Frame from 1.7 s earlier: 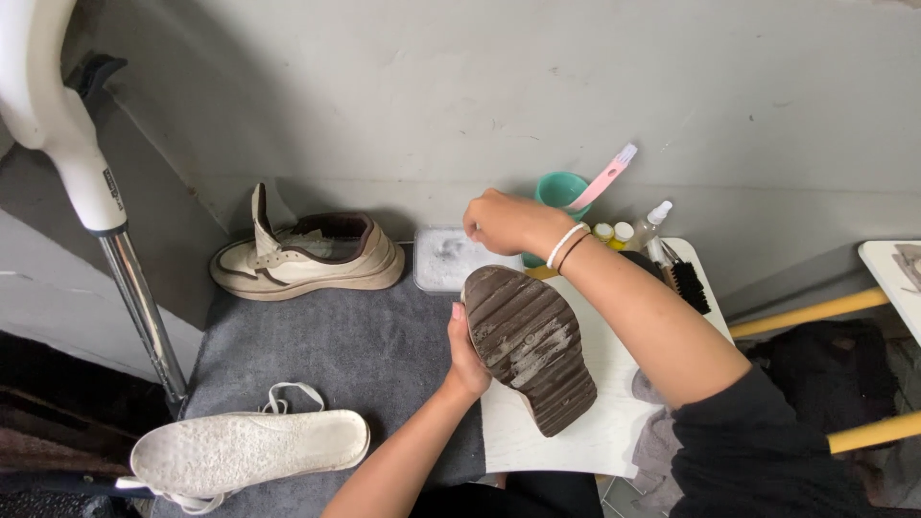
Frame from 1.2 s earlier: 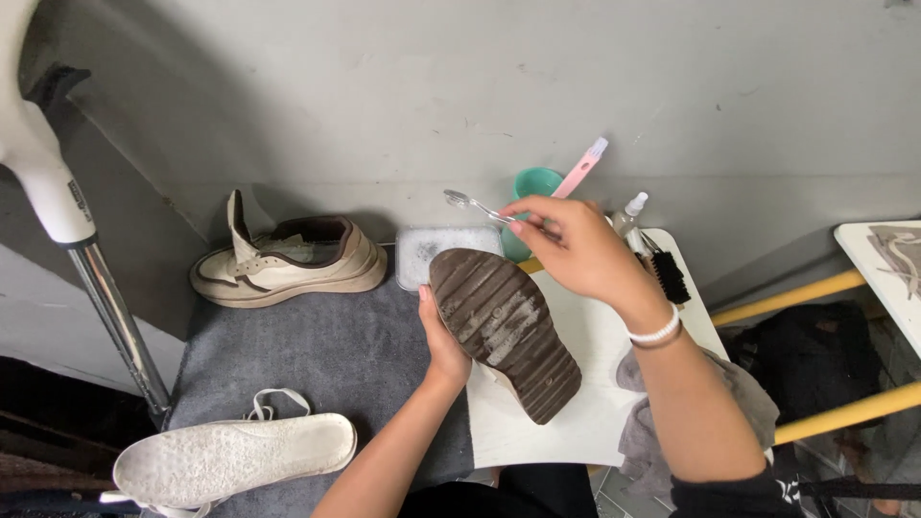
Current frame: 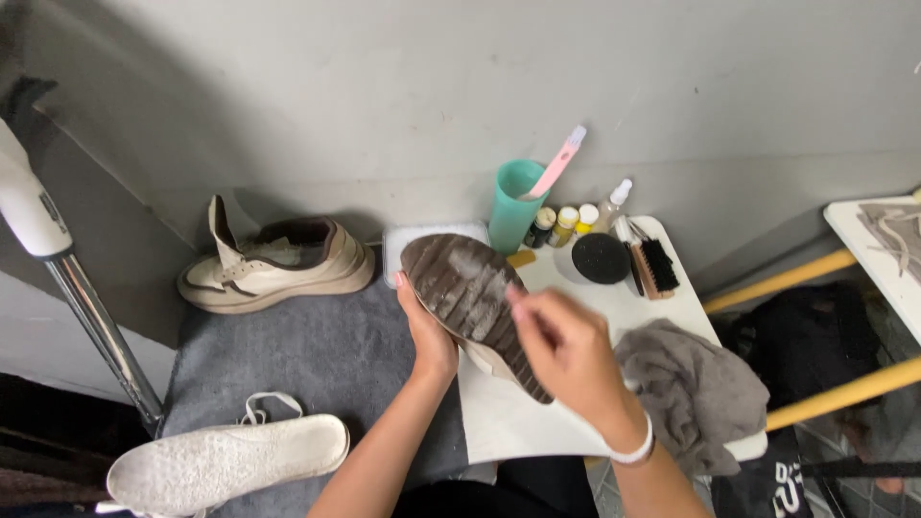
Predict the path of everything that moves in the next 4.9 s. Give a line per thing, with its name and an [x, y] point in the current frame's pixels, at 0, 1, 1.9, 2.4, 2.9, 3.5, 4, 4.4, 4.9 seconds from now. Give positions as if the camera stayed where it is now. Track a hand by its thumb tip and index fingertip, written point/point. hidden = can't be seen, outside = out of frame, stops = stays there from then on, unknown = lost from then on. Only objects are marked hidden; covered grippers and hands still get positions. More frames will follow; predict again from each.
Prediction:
clear-handled toothbrush: [508, 294] [521, 295] [510, 330] [514, 318] [496, 341] [516, 323] [527, 303] [524, 299] [514, 304]
right hand: [513, 315]/[506, 320] [521, 322]/[518, 325] [519, 346]/[520, 350] [516, 348]/[517, 352] [509, 350]/[511, 355] [518, 350]/[515, 351] [530, 322]/[525, 331] [534, 315]/[528, 323] [527, 320]/[522, 325]

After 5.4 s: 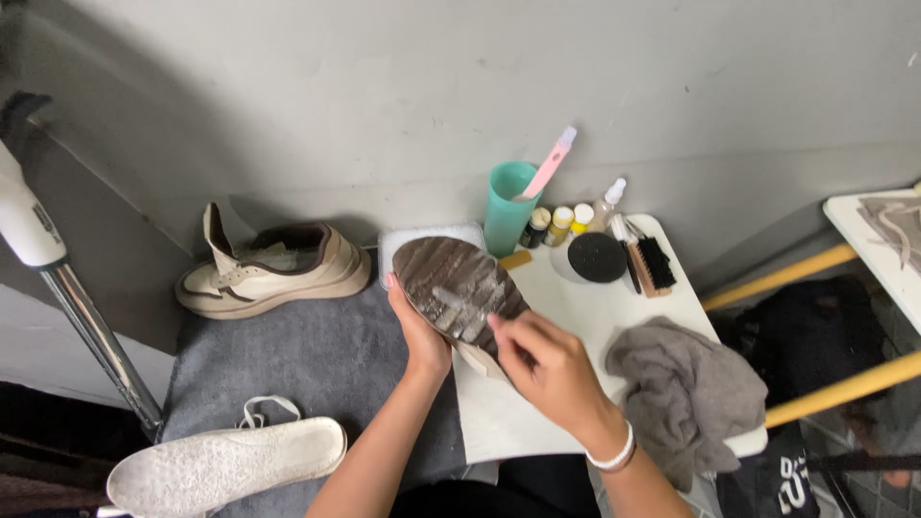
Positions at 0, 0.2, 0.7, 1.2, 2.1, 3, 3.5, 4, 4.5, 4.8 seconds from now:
clear-handled toothbrush: [488, 319] [502, 306] [509, 296] [508, 288] [478, 317] [475, 325] [479, 331] [480, 338] [487, 342] [487, 349]
left hand: [386, 264]/[418, 240] [385, 266]/[419, 243] [388, 262]/[422, 242] [388, 263]/[421, 243] [398, 280]/[434, 250] [401, 278]/[445, 253] [399, 278]/[439, 251] stops
right hand: [505, 326]/[503, 338] [506, 326]/[505, 337] [507, 321]/[505, 330] [506, 314]/[505, 323] [492, 326]/[497, 337] [485, 339]/[483, 340] [484, 344]/[492, 356] [487, 352]/[486, 350] [497, 357]/[490, 344] [497, 364]/[496, 360]

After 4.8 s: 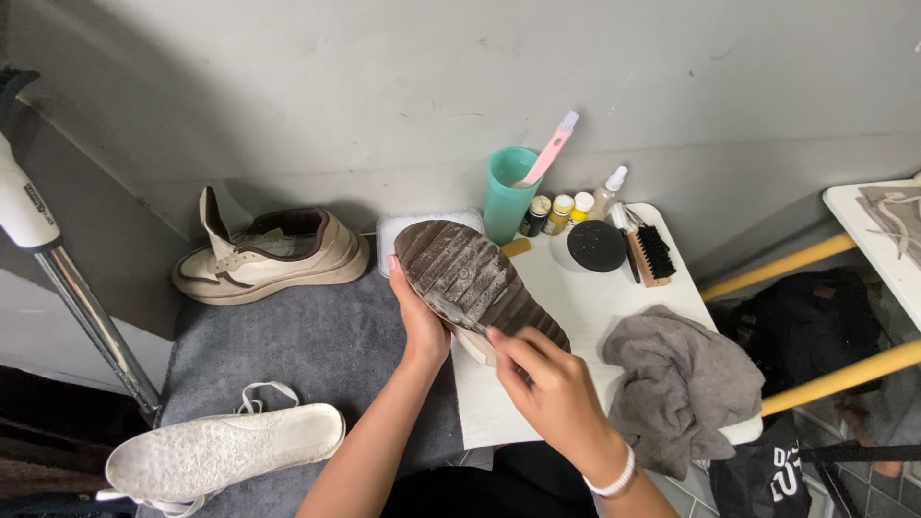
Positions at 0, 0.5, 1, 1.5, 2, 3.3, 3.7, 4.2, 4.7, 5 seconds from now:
clear-handled toothbrush: [485, 335] [479, 328] [472, 317] [520, 308] [527, 315] [539, 297] [516, 306] [500, 302] [487, 297] [480, 293]
right hand: [495, 351]/[494, 347] [493, 346]/[485, 334] [485, 335]/[478, 324] [521, 336]/[520, 334] [527, 341]/[525, 343] [542, 316]/[536, 326] [528, 319]/[523, 329] [514, 312]/[513, 322] [500, 304]/[498, 314] [495, 304]/[490, 314]

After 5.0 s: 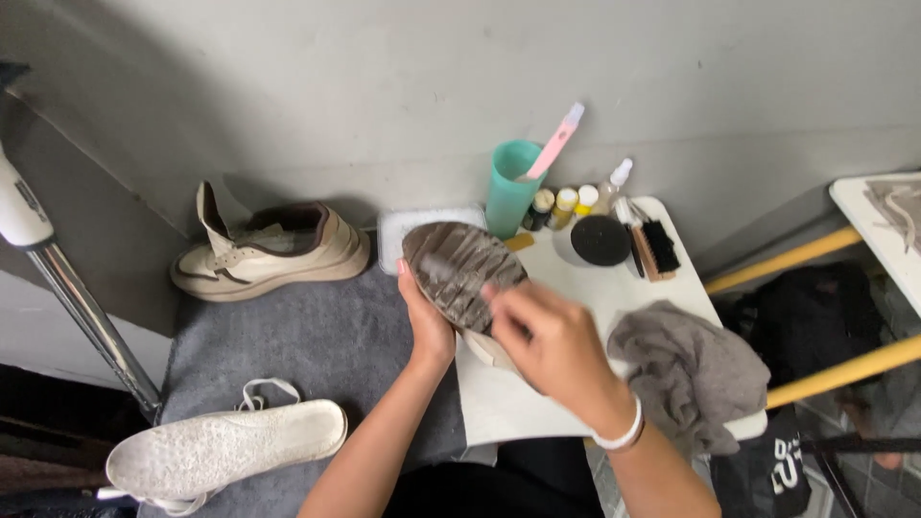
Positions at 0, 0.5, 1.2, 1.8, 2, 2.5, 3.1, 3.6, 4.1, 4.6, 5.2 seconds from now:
sneaker with dark brown ridged sole: [475, 295] [479, 294] [478, 310] stops
clear-handled toothbrush: [484, 291] [477, 304] [494, 271] [500, 262] [487, 273] [490, 270] [503, 254] [495, 259] [493, 271] [492, 275] [497, 267]
left hand: [398, 254]/[426, 231] [400, 253]/[425, 232] [401, 264]/[429, 237] [405, 273]/[435, 244] [407, 273]/[433, 245] [407, 272]/[433, 244] [403, 271]/[428, 242] [403, 271]/[429, 243] [406, 270]/[430, 244] [407, 276]/[433, 250] [404, 277]/[428, 252]
right hand: [498, 302]/[494, 312] [494, 321]/[489, 333] [503, 292]/[508, 304] [504, 291]/[514, 305] [499, 295]/[509, 308] [497, 294]/[509, 310] [502, 289]/[508, 304] [495, 292]/[506, 305] [497, 294]/[507, 307] stops

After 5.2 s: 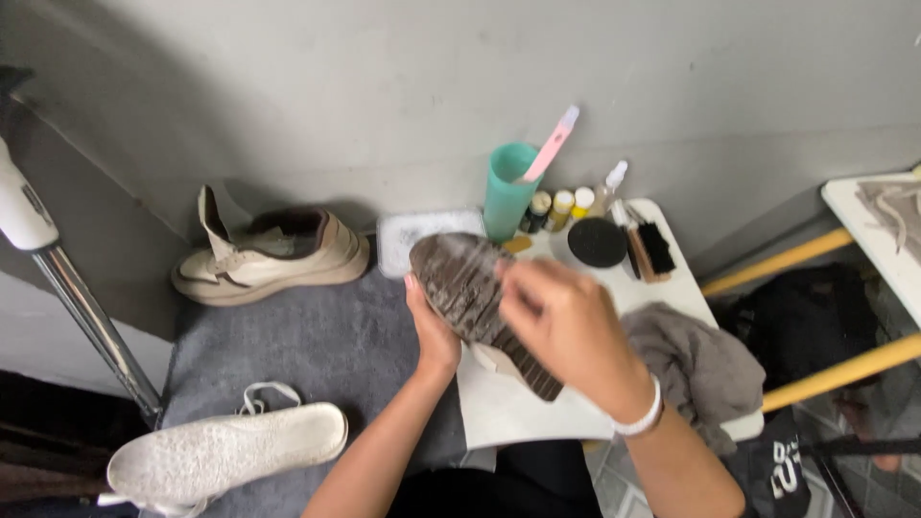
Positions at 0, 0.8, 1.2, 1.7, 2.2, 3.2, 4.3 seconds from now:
sneaker with dark brown ridged sole: [481, 309] [496, 316] stops
clear-handled toothbrush: [495, 266] [503, 210] [493, 227] [500, 216] [493, 229] [513, 212] [510, 212]
left hand: [402, 277]/[426, 252] [406, 270]/[443, 244] [407, 269]/[443, 243] [409, 268]/[443, 243] [408, 275]/[438, 250] [412, 273]/[431, 248] [406, 273]/[426, 246]
right hand: [493, 299]/[501, 309] [518, 208]/[498, 210] [507, 224]/[491, 229] [517, 213]/[497, 215] [505, 223]/[488, 229] [525, 214]/[508, 216] [520, 214]/[504, 215]

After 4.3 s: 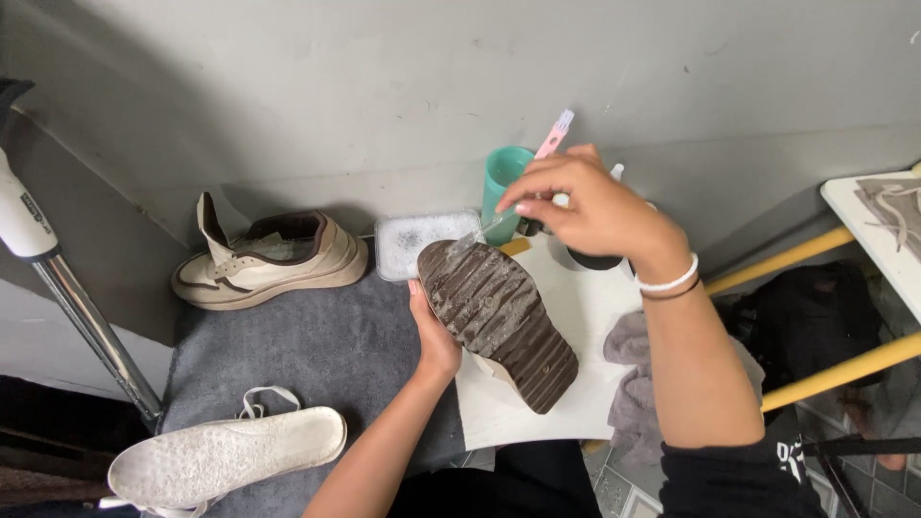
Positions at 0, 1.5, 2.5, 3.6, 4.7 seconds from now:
clear-handled toothbrush: [504, 217] [508, 237] [524, 281] [529, 284] [521, 322]
left hand: [404, 278]/[424, 251] [407, 284]/[433, 256] [417, 292]/[459, 274] [418, 292]/[460, 268] [412, 288]/[448, 259]
right hand: [513, 218]/[497, 220] [519, 232]/[500, 237] [538, 314]/[518, 289] [531, 320]/[519, 307] [530, 335]/[527, 344]

